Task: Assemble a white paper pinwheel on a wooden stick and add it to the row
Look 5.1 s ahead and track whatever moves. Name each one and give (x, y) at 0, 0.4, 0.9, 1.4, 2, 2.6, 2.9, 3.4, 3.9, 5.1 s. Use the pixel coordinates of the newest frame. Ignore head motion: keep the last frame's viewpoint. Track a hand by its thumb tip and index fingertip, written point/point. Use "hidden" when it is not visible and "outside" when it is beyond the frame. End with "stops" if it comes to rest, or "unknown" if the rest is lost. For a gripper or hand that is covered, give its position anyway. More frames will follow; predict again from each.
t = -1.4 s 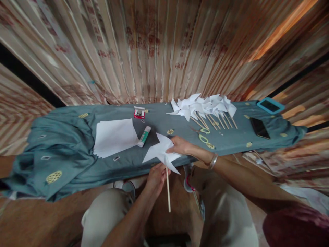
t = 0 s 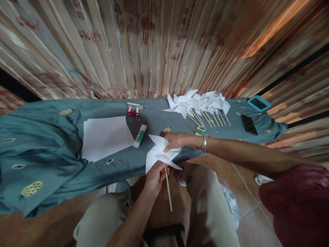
white paper pinwheel on a wooden stick: (163, 152) (163, 152) (163, 152) (163, 153) (163, 153) (162, 152) (162, 153) (163, 152) (163, 145) (162, 114)
left hand: (167, 162)/(166, 164) (167, 162)/(167, 164) (167, 162)/(166, 164) (167, 162)/(165, 163) (167, 162)/(166, 163) (167, 162)/(166, 164) (167, 162)/(166, 164) (167, 161)/(166, 163) (167, 156)/(166, 155) (166, 124)/(164, 121)
right hand: (166, 153)/(166, 151) (165, 152)/(167, 150) (166, 153)/(167, 150) (166, 153)/(166, 148) (166, 152)/(167, 148) (165, 153)/(168, 149) (165, 153)/(167, 149) (165, 153)/(167, 149) (165, 144)/(163, 140) (159, 153)/(159, 155)

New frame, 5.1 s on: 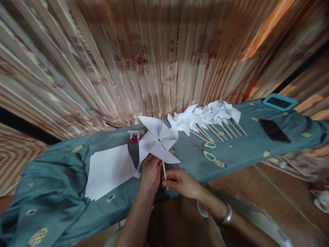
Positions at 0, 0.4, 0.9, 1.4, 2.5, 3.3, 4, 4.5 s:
white paper pinwheel on a wooden stick: (159, 141) (164, 134) (170, 140) (164, 135) (164, 128) (171, 131) (174, 132) (177, 134)
left hand: (163, 153)/(162, 149) (168, 161)/(166, 156) (169, 163)/(167, 159) (168, 160)/(165, 156) (170, 163)/(170, 160) (172, 167)/(170, 163) (171, 167)/(170, 163) (173, 170)/(171, 165)
right hand: (163, 185)/(162, 187) (165, 177)/(166, 180) (198, 142)/(197, 126) (189, 147)/(186, 139) (167, 177)/(169, 181) (191, 147)/(182, 140) (202, 142)/(196, 133) (194, 149)/(187, 136)

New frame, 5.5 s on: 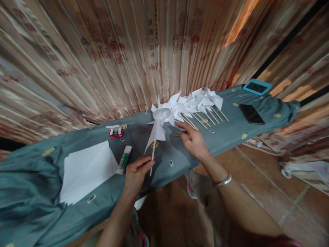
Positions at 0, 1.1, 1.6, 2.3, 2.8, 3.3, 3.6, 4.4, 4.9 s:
white paper pinwheel on a wooden stick: (159, 121) (156, 125) (160, 127) (162, 128) (163, 128) (154, 125) (155, 125) (154, 125) (158, 127)
right hand: (183, 134)/(175, 124) (172, 145)/(161, 143) (184, 134)/(176, 123) (178, 133)/(174, 129) (178, 133)/(176, 130) (167, 155)/(155, 154) (180, 135)/(171, 136) (170, 153)/(161, 157) (181, 139)/(171, 127)

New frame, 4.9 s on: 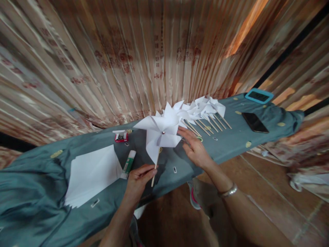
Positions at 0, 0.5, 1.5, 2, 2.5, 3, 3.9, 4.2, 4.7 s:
white paper pinwheel on a wooden stick: (163, 133) (161, 132) (161, 133) (163, 134) (161, 132) (165, 135) (165, 135) (163, 132) (149, 122)
left hand: (157, 170)/(157, 167) (156, 169)/(155, 165) (156, 169)/(155, 166) (157, 171)/(157, 167) (156, 169)/(156, 166) (158, 172)/(159, 169) (159, 171)/(159, 168) (157, 169)/(157, 166) (156, 160)/(155, 156)
right hand: (185, 145)/(175, 133) (172, 161)/(160, 162) (172, 159)/(160, 158) (184, 144)/(176, 132) (173, 159)/(165, 163) (185, 145)/(175, 134) (186, 143)/(178, 131) (175, 156)/(163, 152) (157, 172)/(158, 172)

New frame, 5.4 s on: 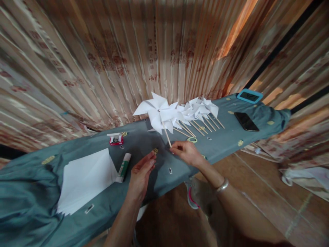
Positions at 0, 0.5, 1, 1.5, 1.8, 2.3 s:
white paper pinwheel on a wooden stick: (158, 112) (160, 118) (162, 121) stops
left hand: (154, 160)/(153, 154) (151, 165)/(150, 160) (149, 169)/(149, 163) (151, 172)/(150, 165) (152, 171)/(151, 166) (158, 173)/(159, 168)
right hand: (171, 149)/(172, 153) (181, 143)/(182, 144) (184, 139)/(187, 141) (190, 139)/(192, 140) (194, 146)/(193, 146) (190, 154)/(190, 153)

